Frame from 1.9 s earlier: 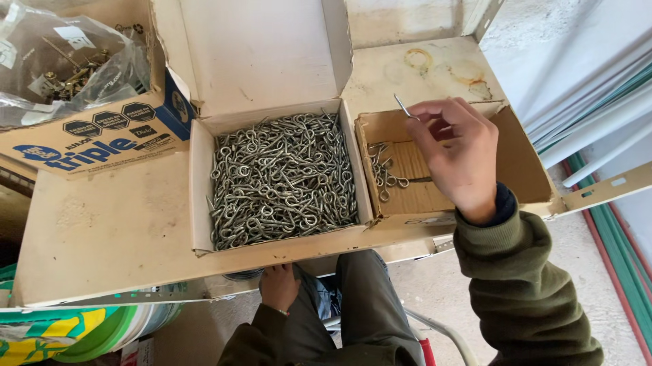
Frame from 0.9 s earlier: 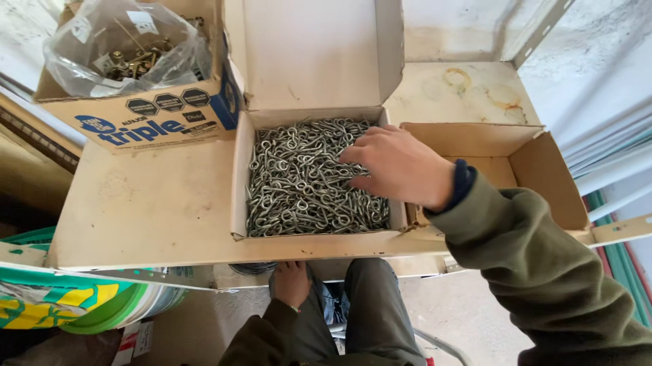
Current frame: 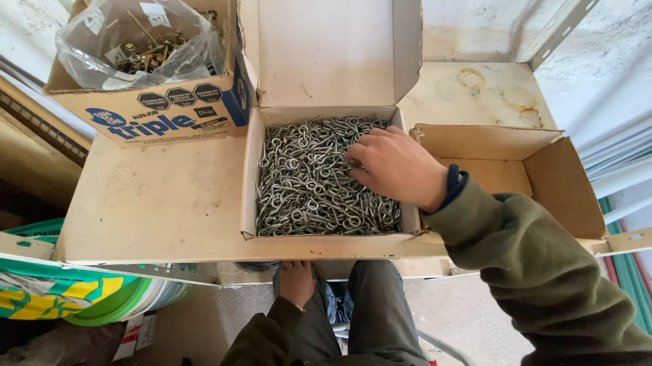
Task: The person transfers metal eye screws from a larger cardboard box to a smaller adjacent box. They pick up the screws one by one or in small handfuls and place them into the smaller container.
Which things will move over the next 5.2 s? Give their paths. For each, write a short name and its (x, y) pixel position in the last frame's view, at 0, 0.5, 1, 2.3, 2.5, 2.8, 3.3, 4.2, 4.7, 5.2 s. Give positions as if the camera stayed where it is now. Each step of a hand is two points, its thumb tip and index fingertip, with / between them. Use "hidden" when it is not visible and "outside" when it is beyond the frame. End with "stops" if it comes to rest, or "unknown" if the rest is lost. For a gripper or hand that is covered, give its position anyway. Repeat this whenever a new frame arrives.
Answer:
small bunch of silver eye screws: hidden hidden (350, 156) (359, 156) (374, 138) (442, 126) (461, 126) (482, 130) (458, 136) hidden
right hand: (350, 170)/(356, 164) (358, 171)/(355, 160) (360, 153)/(363, 147) (354, 161)/(353, 150) (369, 148)/(362, 134) (448, 126)/(429, 121) (468, 128)/(450, 123) (463, 136)/(453, 125) (463, 134)/(457, 114) (418, 155)/(407, 147)

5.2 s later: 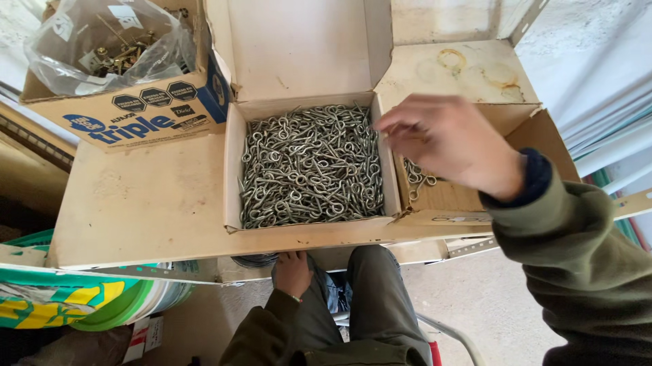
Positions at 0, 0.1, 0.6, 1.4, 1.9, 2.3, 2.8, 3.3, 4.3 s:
small bunch of silver eye screws: hidden hidden hidden (356, 159) (342, 177) (335, 179) (327, 183) (362, 137) (433, 114)
right hand: (387, 137)/(375, 130) (367, 162)/(353, 150) (360, 174)/(358, 169) (336, 165)/(339, 160) (334, 184)/(338, 178) (332, 179)/(313, 172) (330, 190)/(318, 184) (370, 148)/(350, 133) (428, 117)/(429, 106)

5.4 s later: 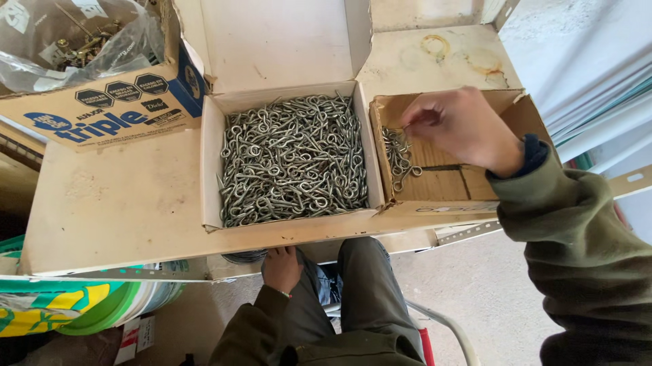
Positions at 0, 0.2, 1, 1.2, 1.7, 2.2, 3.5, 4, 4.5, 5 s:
small bunch of silver eye screws: (416, 124) (414, 125) (405, 121) (402, 115) hidden hidden hidden hidden hidden hidden
left hand: (303, 266)/(287, 244) (304, 265)/(287, 244) (302, 267)/(286, 243) (300, 268)/(286, 245) (299, 268)/(286, 244) (321, 293)/(308, 276) (332, 183)/(343, 173) (330, 167)/(335, 172) (332, 181)/(337, 182) (340, 158)/(345, 160)
right hand: (412, 122)/(403, 120) (414, 131)/(412, 123) (408, 125)/(403, 118) (406, 119)/(400, 112) (455, 195)/(444, 197) (376, 276)/(374, 269) (346, 287)/(370, 248) stops

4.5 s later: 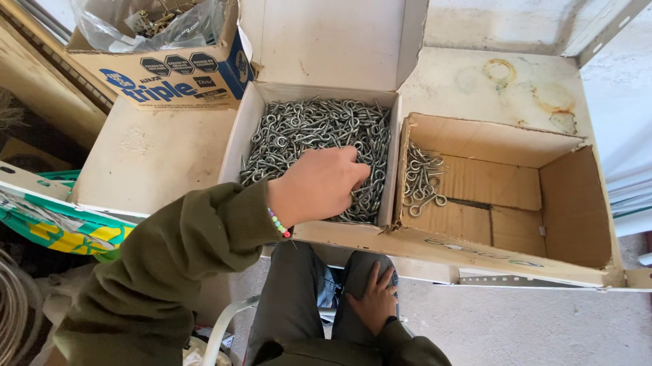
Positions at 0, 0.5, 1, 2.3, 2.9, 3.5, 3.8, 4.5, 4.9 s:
silver eye screw: hidden (370, 168) (440, 139) hidden hidden hidden hidden hidden hidden
left hand: (343, 186)/(348, 188) (351, 165)/(355, 167) (425, 135)/(431, 139) (355, 160)/(362, 157) (350, 170)/(352, 174) (354, 183)/(358, 174) (359, 173)/(350, 176) (365, 163)/(362, 163) (376, 166)/(362, 164)

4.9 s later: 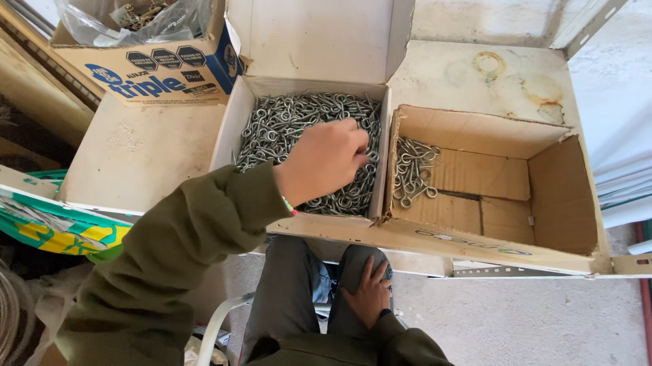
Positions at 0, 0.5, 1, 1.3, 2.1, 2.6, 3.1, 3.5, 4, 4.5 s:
silver eye screw: (369, 156) (392, 120) (433, 113) (436, 125) (444, 155) stops
silver eye screw: hidden hidden hidden hidden hidden hidden hidden hidden (377, 145) (437, 117)
left hand: (367, 158)/(353, 156) (389, 126)/(380, 126) (431, 119)/(438, 119) (429, 130)/(438, 112) (338, 186)/(333, 177) (339, 178)/(335, 170) (336, 172)/(331, 169) (326, 176)/(329, 175) (361, 152)/(357, 152) (420, 125)/(412, 124)

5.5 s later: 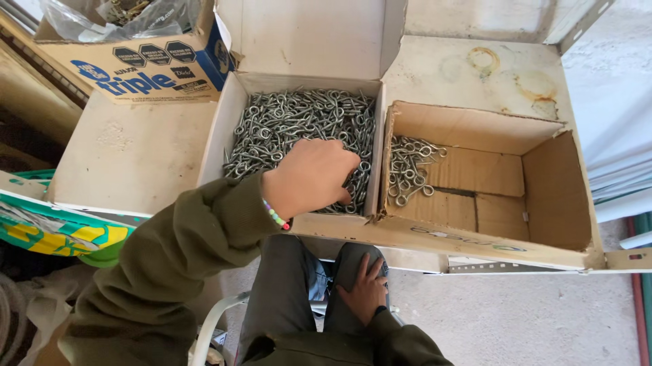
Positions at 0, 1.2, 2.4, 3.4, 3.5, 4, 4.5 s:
silver eye screw: hidden hidden hidden (418, 146) (420, 156) (432, 209) (432, 209)
silver eye screw: hidden hidden hidden (405, 112) (408, 111) (383, 121) hidden
left hand: (348, 201)/(338, 177) (335, 173)/(341, 161) (336, 174)/(337, 168) (414, 122)/(413, 120) (419, 120)/(417, 118) (383, 121)/(391, 114) (347, 181)/(356, 161)

